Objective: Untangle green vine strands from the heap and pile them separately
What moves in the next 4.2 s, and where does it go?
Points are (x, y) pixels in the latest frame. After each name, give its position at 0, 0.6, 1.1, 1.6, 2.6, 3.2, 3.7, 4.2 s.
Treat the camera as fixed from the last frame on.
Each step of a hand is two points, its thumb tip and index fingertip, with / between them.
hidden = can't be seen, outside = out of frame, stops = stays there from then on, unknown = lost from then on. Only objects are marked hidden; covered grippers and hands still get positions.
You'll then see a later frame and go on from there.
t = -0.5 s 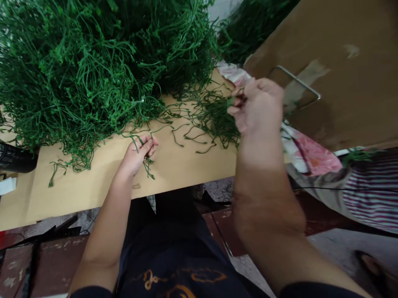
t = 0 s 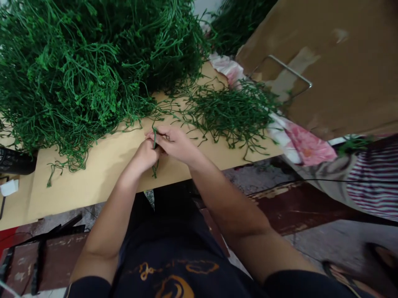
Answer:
green vine strand: (155, 147) (186, 119) (198, 119) (222, 159) (196, 132) (164, 147) (93, 217) hidden
left hand: (164, 147)/(167, 150) (183, 124)/(182, 122) (190, 119)/(190, 132) (213, 160)/(193, 174) (193, 121)/(195, 126) (176, 172)/(164, 151) (93, 225)/(90, 236) unknown
right hand: (146, 138)/(146, 142) (218, 83)/(203, 102) (225, 79)/(194, 98) (243, 67)/(214, 88) (228, 94)/(228, 107) (164, 144)/(164, 157) (133, 190)/(133, 192) (125, 137)/(124, 130)

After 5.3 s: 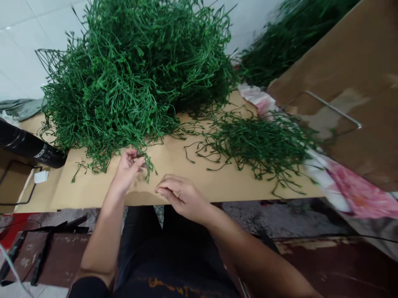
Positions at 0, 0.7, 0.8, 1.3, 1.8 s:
tangled green vine sprig: (144, 161) (146, 164) (148, 170) (150, 175) (164, 170)
left hand: (146, 159)/(138, 155) (145, 168)/(140, 163) (150, 169)/(146, 166) (154, 177)/(153, 174) (155, 177)/(158, 185)
right hand: (160, 188)/(159, 196) (145, 170)/(144, 173) (149, 177)/(147, 179) (146, 181)/(151, 169) (160, 150)/(162, 154)

